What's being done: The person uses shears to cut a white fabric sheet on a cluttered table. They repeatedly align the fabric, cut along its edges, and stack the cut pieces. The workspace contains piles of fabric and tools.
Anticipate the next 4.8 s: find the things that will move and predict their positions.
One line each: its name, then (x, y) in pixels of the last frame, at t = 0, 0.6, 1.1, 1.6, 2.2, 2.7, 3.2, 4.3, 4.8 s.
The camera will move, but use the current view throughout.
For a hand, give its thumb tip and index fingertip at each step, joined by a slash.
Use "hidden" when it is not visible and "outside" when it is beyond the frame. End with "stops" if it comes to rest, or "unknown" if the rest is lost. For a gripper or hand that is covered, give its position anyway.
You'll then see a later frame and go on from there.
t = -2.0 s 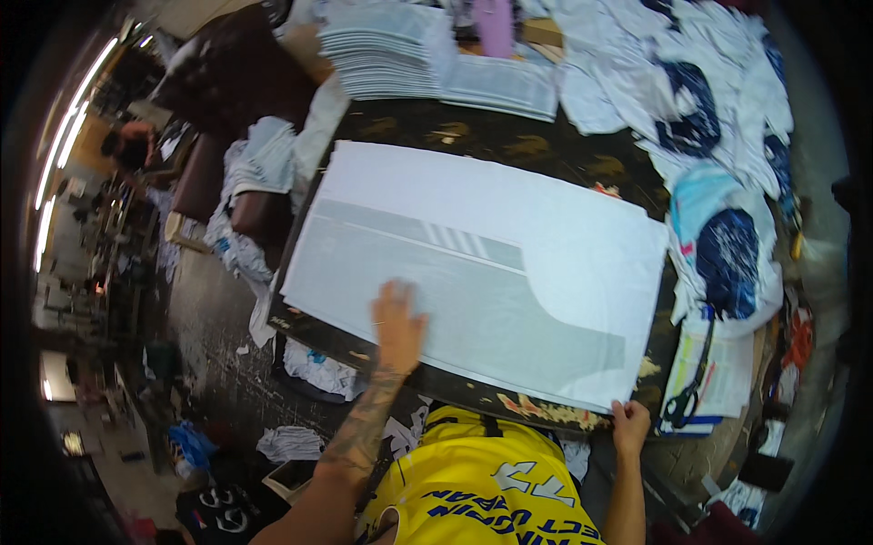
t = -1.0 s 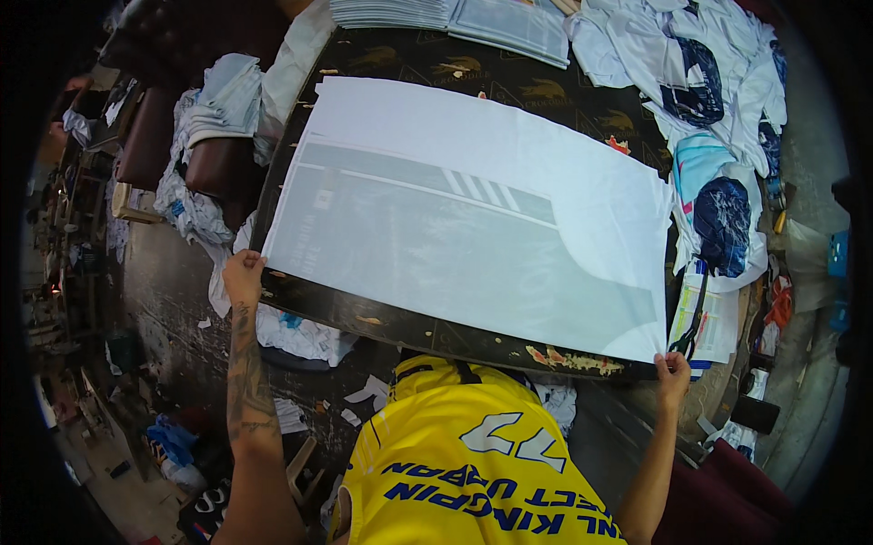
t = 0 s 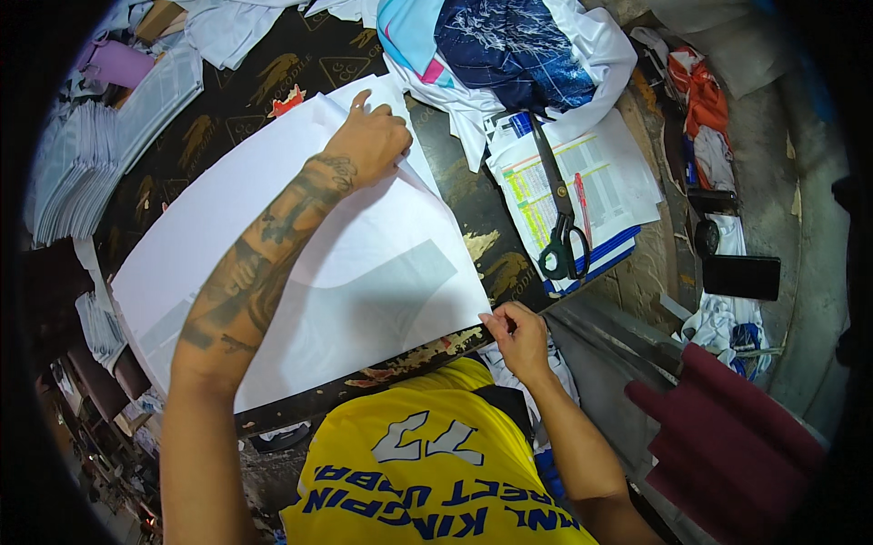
white fabric sheet with grey printed jersey panel: (307, 272) (282, 302) (295, 296) (289, 292) (299, 295) (306, 296) (303, 287) (300, 299) (290, 304)
large shears with dark green handles: (559, 198) (559, 198) (559, 198) (576, 235) (466, 364) (459, 366) (430, 367) (508, 373) (487, 313)
left hand: (389, 163)/(397, 152) (287, 389)/(284, 384) (296, 384)/(289, 370) (413, 245)/(418, 232) (413, 341)/(411, 335) (395, 339)/(395, 334) (387, 341)/(393, 338) (450, 369)/(474, 343) (420, 334)/(432, 310)
right hand: (486, 318)/(497, 324) (483, 295)/(496, 308) (488, 294)/(501, 296) (562, 275)/(572, 275) (449, 409)/(465, 391) (439, 410)/(460, 404) (388, 408)/(405, 415) (489, 411)/(497, 418) (491, 362)/(509, 353)

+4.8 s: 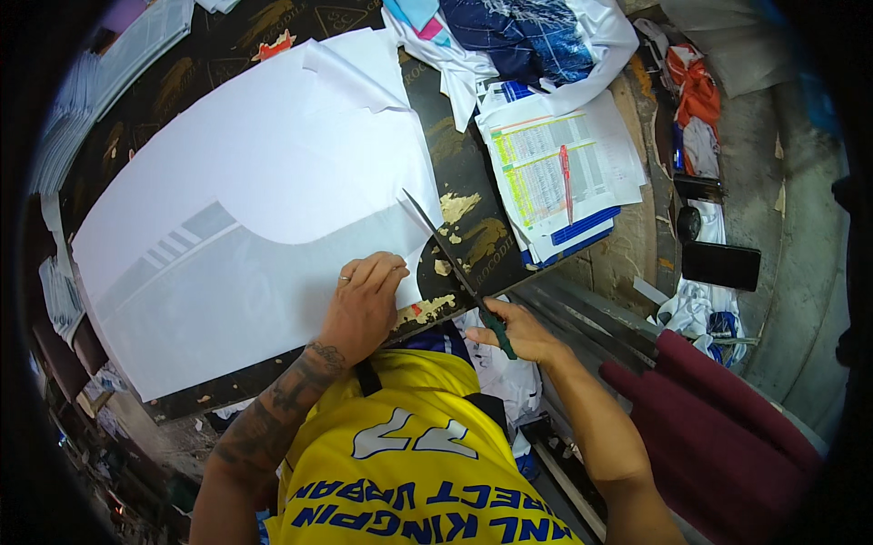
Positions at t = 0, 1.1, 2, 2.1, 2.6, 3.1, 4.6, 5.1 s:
white fabric sheet with grey printed jersey panel: (252, 259) (255, 263) (262, 273) (262, 273) (262, 272) (256, 281) (217, 283) (216, 294)
large shears with dark green handles: (464, 279) (467, 185) (435, 187) (436, 187) (433, 193) (406, 230) (308, 179) (266, 174)
left hand: (389, 300)/(404, 274) (453, 279)/(436, 247) (455, 275)/(439, 245) (455, 275)/(440, 245) (456, 275)/(440, 244) (438, 299)/(424, 267) (261, 262)/(242, 235) (269, 262)/(253, 233)
right hand: (464, 334)/(480, 327) (529, 207)/(543, 179) (496, 213)/(513, 174) (497, 214)/(512, 174) (489, 222)/(506, 182) (456, 276)/(477, 237) (340, 214)/(385, 179) (301, 192)/(336, 143)

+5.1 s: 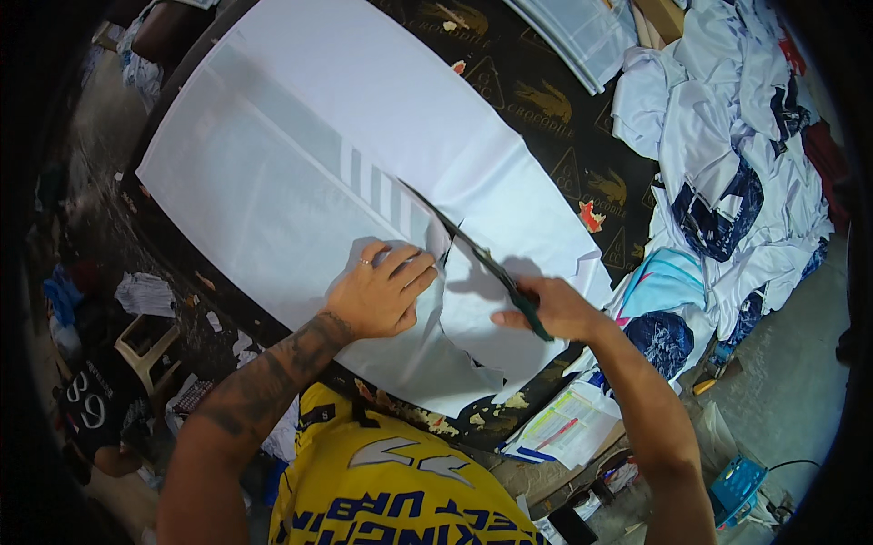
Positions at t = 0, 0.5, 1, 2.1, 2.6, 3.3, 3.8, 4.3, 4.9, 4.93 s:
white fabric sheet with grey printed jersey panel: (321, 225) (313, 221) (311, 215) (337, 219) (334, 234) (385, 291) (388, 316) (377, 300) (380, 326) (380, 326)
large shears with dark green handles: (486, 259) (446, 215) (411, 180) (307, 78) (467, 338) (384, 420) (361, 413) (324, 390) (354, 378) (354, 379)
large white fabric offcut: hidden hidden hidden (330, 32) (446, 141) outside hidden hidden hidden hidden
left hand: (410, 300)/(429, 272) (418, 314)/(438, 278) (425, 319)/(442, 286) (434, 319)/(452, 291) (373, 85)/(342, 34) (499, 340)/(519, 333) (467, 343)/(476, 344) (383, 364)/(392, 359) (435, 354)/(449, 360) (433, 353)/(447, 359)
right hand: (498, 320)/(535, 315) (454, 281)/(500, 277) (413, 244)/(464, 245) (292, 126)/(354, 115) (417, 366)/(421, 393) (345, 426)/(332, 437) (320, 414)/(307, 419) (272, 401)/(274, 391) (308, 375)/(301, 377) (309, 375)/(302, 377)

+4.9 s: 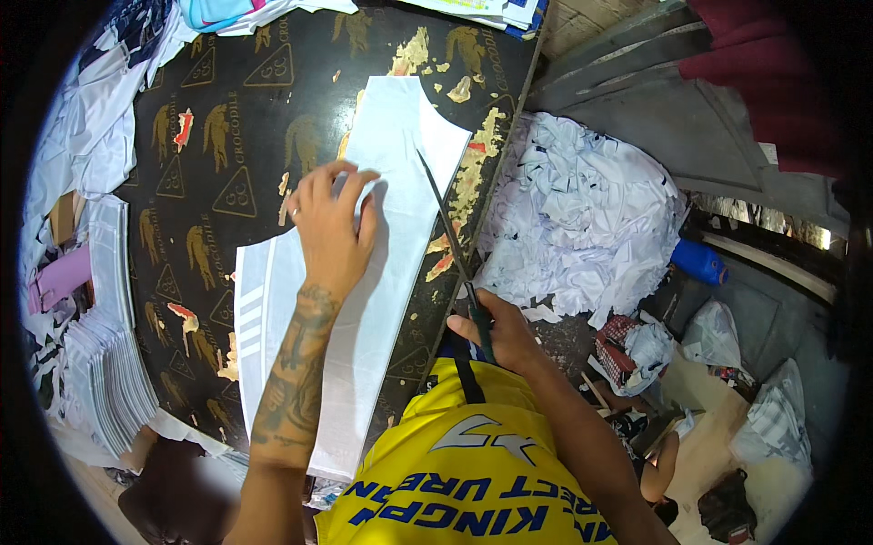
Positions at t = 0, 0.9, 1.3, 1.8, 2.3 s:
white fabric sheet with grey printed jersey panel: (341, 286) (343, 268) (343, 253) (321, 294) (338, 286)
large shears with dark green handles: (460, 259) (432, 222) (426, 190) (498, 40) (420, 92)
left hand: (367, 202)/(369, 181) (390, 265)/(388, 231) (391, 265)/(389, 234) (460, 135)/(443, 118) (328, 398)/(319, 437)
right hand: (450, 323)/(469, 320) (409, 290)/(439, 309) (394, 251)/(426, 278) (524, 109)/(573, 118) (464, 126)/(487, 126)

